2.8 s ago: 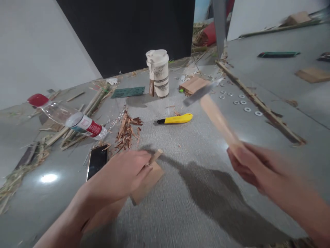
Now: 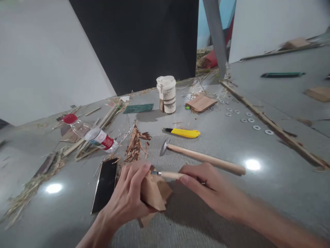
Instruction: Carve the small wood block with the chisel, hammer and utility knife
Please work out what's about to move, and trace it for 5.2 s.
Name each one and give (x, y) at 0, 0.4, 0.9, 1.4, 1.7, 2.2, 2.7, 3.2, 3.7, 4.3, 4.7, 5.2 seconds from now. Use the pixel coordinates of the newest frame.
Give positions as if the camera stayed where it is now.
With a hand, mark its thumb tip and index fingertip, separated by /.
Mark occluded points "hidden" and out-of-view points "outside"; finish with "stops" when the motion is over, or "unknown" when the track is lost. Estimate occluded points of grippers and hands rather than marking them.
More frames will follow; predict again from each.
small wooden-handled chisel: (176, 176) (177, 180) (176, 186) (178, 188) (177, 189) (177, 185) (174, 186) (178, 184) stops
small wood block with carved corner: (150, 191) (150, 192) (148, 196) (148, 197) (149, 202) (149, 198) (148, 199) (144, 195) (147, 197) (149, 198) (148, 198) (147, 196)
left hand: (159, 195)/(148, 164) (165, 202)/(148, 162) (165, 212)/(147, 168) (161, 207)/(146, 171) (161, 213)/(149, 174) (159, 208)/(149, 172) (160, 210)/(150, 171) (158, 208)/(143, 165) (162, 212)/(149, 167) (162, 214)/(149, 169) (160, 209)/(149, 170) (158, 207)/(148, 167)
right hand: (177, 174)/(192, 193) (177, 177)/(192, 196) (175, 184)/(188, 202) (178, 186)/(190, 205) (177, 186)/(191, 205) (177, 184)/(190, 202) (173, 181)/(184, 207) (177, 183)/(193, 204) (176, 186)/(187, 205) (176, 186)/(188, 207) (175, 184)/(189, 209) (175, 183)/(192, 204)

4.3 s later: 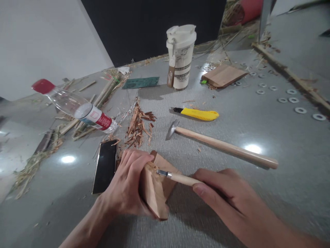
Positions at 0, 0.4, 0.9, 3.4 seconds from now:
small wood block with carved corner: (154, 192) (153, 192) (152, 189) (132, 207)
left hand: (168, 207)/(155, 159) (167, 201)/(154, 159) (164, 198)/(153, 156) outside/(156, 168)
right hand: (190, 181)/(202, 205) (188, 180)/(205, 209) (190, 179)/(209, 204) (191, 182)/(191, 189)

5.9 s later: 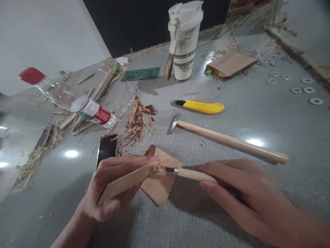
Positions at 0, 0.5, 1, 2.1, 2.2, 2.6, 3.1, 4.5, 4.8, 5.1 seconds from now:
small wooden-handled chisel: (199, 176) (196, 181) (193, 179) (191, 179) (191, 181) (193, 155) (199, 160) (199, 163) stops
small wood block with carved corner: (129, 181) (129, 184) (134, 187) (133, 186) (132, 187) (140, 181) (141, 175) (148, 161) stops
flat wood block with dark bark edge: (160, 176) (160, 176) (159, 168) stops
left hand: (143, 186)/(160, 168) (144, 182)/(155, 169) (142, 179)/(150, 163) (144, 176)/(152, 165) (142, 180)/(150, 167) (148, 172)/(138, 162) (136, 152)/(146, 135) (146, 173)/(157, 147) stops
right hand: (198, 181)/(204, 196) (193, 186)/(208, 209) (190, 175)/(200, 208) (191, 177)/(197, 205) (191, 179)/(194, 212) (198, 156)/(200, 163) (200, 155)/(200, 163) (202, 161)/(193, 169) stops

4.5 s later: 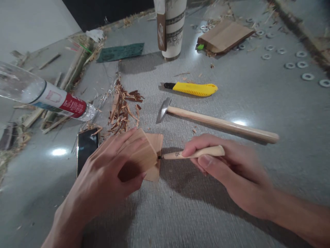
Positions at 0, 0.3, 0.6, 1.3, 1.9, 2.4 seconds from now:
small wooden-handled chisel: (192, 154) (193, 153) (193, 154) (181, 163) (160, 156) (161, 147)
small wood block with carved corner: (137, 154) (138, 155) (138, 155) (136, 154) (122, 160) (123, 154)
left hand: (135, 167)/(145, 139) (137, 167)/(146, 139) (136, 168)/(145, 139) (143, 165)/(153, 142) (157, 162)/(157, 165) (169, 159)/(159, 161)
right hand: (195, 152)/(185, 161) (197, 152)/(186, 161) (197, 153)/(187, 162) (176, 168)/(172, 178) (151, 173)/(161, 184) (199, 131)/(190, 122)

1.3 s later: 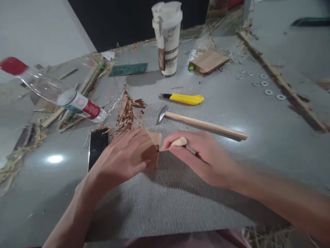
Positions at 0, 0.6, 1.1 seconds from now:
small wooden-handled chisel: (173, 145) (160, 142) (160, 140)
small wood block with carved corner: (140, 148) (131, 148) (132, 144)
left hand: (146, 156)/(154, 138) (157, 149)/(157, 152) (166, 147)/(158, 152)
right hand: (170, 146)/(167, 156) (154, 149)/(160, 159) (186, 125)/(181, 122)

